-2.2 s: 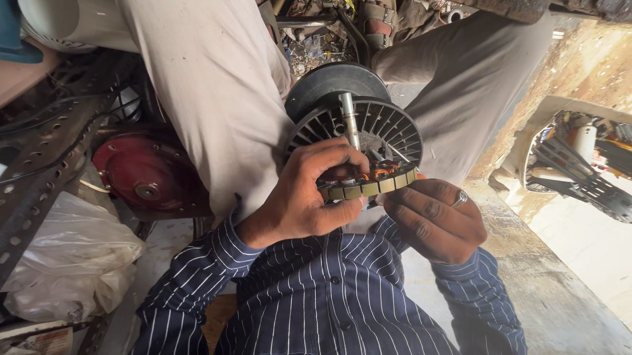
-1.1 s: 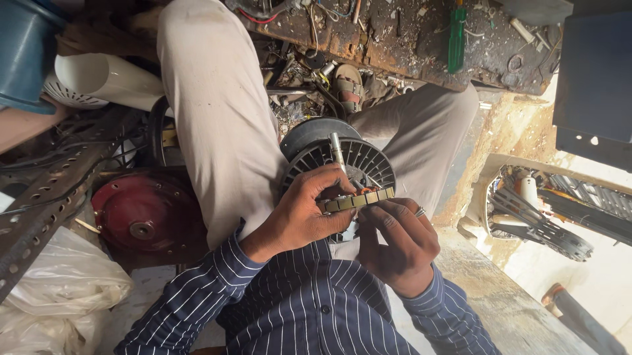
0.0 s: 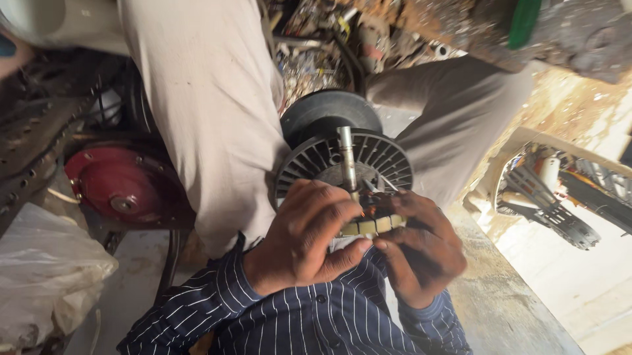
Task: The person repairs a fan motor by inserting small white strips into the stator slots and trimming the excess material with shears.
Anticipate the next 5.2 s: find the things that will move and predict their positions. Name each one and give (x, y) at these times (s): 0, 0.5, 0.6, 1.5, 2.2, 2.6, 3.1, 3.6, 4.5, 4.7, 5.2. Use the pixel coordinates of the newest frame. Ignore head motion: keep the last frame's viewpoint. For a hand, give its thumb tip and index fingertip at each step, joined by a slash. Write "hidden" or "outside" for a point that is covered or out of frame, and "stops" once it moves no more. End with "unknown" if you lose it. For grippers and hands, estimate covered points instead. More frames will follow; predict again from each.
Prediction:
fan motor stator with copper windings and steel shaft: (363, 217) (366, 219) (367, 218) (362, 215) (375, 201) stops
small white insulation strip: hidden hidden hidden hidden hidden hidden (357, 260) (369, 281) (371, 299) (373, 295) (373, 301)
left hand: (368, 245)/(356, 207) (370, 247)/(360, 212) (371, 243)/(360, 210) (355, 237)/(359, 206) (318, 253)/(315, 225) (317, 255)/(315, 230) (357, 275)/(350, 265) (371, 297)/(365, 287) (362, 305)/(365, 295) (367, 303)/(369, 291) (373, 307)/(370, 305)
right hand: (374, 237)/(385, 229) (377, 236)/(389, 231) (378, 234)/(390, 230) (364, 224)/(380, 228) (348, 245)/(338, 227) (357, 240)/(341, 227) (361, 255)/(360, 252) (380, 274)/(372, 265) (372, 290)/(376, 286) (373, 290)/(374, 287) (378, 299)/(375, 288)

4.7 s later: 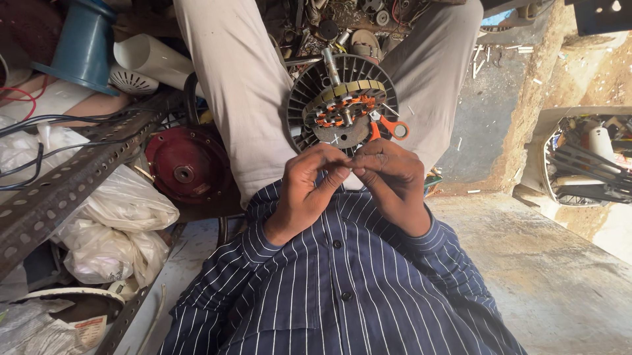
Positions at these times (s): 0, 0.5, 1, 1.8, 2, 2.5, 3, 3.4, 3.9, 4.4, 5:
fan motor stator with copper windings and steel shaft: (344, 101) (344, 101) (344, 101) (342, 116) stops
left hand: (344, 167)/(347, 162) (347, 164)/(347, 168) (350, 163)/(350, 167) (330, 116)/(325, 96) (334, 117)/(332, 102) (336, 123)/(331, 109) (338, 122)/(332, 109) (334, 119)/(334, 102) (344, 121)/(337, 108) (346, 129)/(339, 116) (328, 126)/(332, 100)
right hand: (354, 169)/(352, 161) (360, 175)/(357, 168) (355, 172)/(357, 163) (364, 111)/(368, 107) (363, 119)/(365, 112) (358, 124)/(360, 111) (352, 122)/(358, 109) (360, 124)/(352, 109) (355, 124)/(372, 121) (351, 119)/(371, 119) (341, 132)/(347, 120)

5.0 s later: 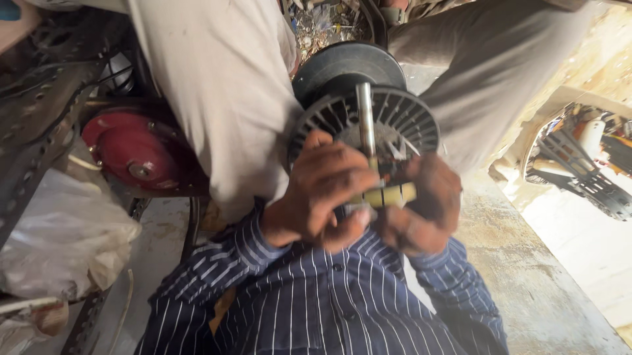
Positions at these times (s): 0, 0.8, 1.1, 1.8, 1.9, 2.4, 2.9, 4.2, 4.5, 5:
fan motor stator with copper windings and steel shaft: (377, 193) (387, 204) stops
small white insulation strip: hidden hidden (314, 187) (340, 210) (344, 213) (364, 230) (371, 253) (374, 262) (386, 273) (388, 276)
left hand: (360, 212)/(371, 177) (313, 192)/(307, 183) (312, 187)/(305, 180) (356, 229)/(351, 223) (363, 236)/(356, 232) (354, 247)/(353, 241) (371, 264)/(366, 257) (372, 269)/(374, 268) (379, 281)/(376, 270) (387, 282)/(382, 277)
right hand: (370, 207)/(385, 206) (381, 223)/(391, 222) (385, 226)/(393, 226) (350, 232)/(354, 224) (354, 235)/(357, 223) (374, 236)/(376, 222) (380, 246)/(391, 227) (367, 261)/(374, 252) (389, 265)/(390, 266) (393, 279)/(392, 264)

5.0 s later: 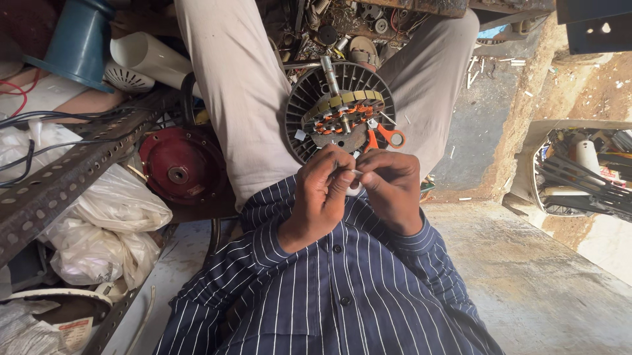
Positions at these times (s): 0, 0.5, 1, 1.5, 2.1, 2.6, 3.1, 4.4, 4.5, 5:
left hand: (352, 168)/(351, 173) (354, 173)/(351, 170) (333, 126)/(326, 111) (333, 111)/(327, 85) (335, 114)/(328, 98) (336, 115)/(332, 88) (334, 117)/(332, 97) (339, 126)/(332, 108) (339, 123)/(333, 108) (337, 114)/(331, 109)
right hand: (363, 178)/(361, 170) (361, 179)/(361, 172) (367, 148)/(371, 142) (360, 118)/(362, 109) (352, 115)/(351, 106) (347, 116)/(349, 106) (355, 120)/(346, 104) (349, 122)/(367, 107) (348, 123)/(369, 106) (350, 114)/(369, 101)

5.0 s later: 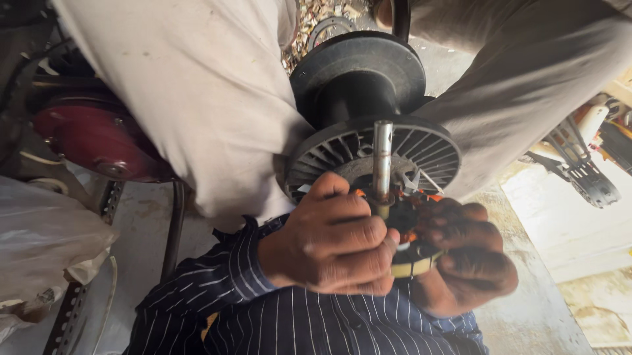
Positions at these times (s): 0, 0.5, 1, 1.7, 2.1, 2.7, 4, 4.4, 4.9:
fan motor stator with copper windings and steel shaft: (390, 242) (395, 289) (403, 296) stops
small white insulation strip: hidden hidden (323, 232) (365, 288) (382, 305) hidden (394, 324) (394, 326) hidden
left hand: (393, 257)/(388, 254) (387, 306)/(402, 271) (325, 240)/(319, 226) (370, 312)/(363, 301) (384, 326)/(372, 320) (381, 307)/(375, 304) (394, 345)/(390, 338) stops
right hand: (412, 267)/(448, 264) (394, 262)/(412, 275) (444, 291)/(458, 290) (369, 276)/(368, 272) (389, 295)/(386, 282) (379, 286)/(382, 276) (394, 313)/(398, 303) (401, 320)/(399, 302) (395, 306)/(402, 296)

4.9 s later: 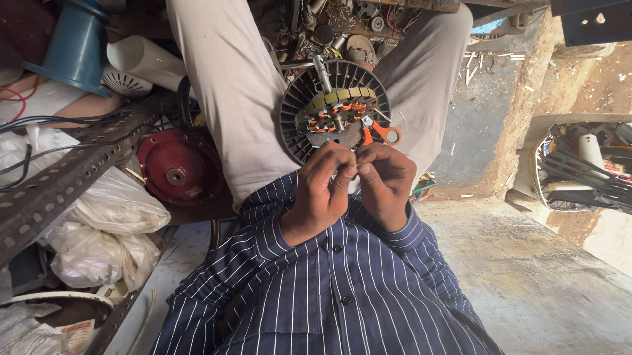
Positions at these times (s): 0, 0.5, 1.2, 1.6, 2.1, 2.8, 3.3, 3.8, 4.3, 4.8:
left hand: (356, 165)/(353, 166) (339, 125)/(334, 95) (324, 121)/(325, 107) (329, 123)/(325, 110) (329, 124)/(324, 95) (334, 122)/(328, 92) (325, 117)/(323, 102) (333, 125)/(325, 103) (333, 113)/(329, 103) (337, 122)/(332, 111)
right hand: (361, 168)/(364, 159) (363, 148)/(369, 140) (349, 126)/(354, 119) (350, 127)/(355, 121) (341, 124)/(346, 117) (342, 123)/(351, 116) (341, 125)/(347, 112) (344, 123)/(359, 123) (340, 120)/(359, 117) (337, 113)/(357, 116)

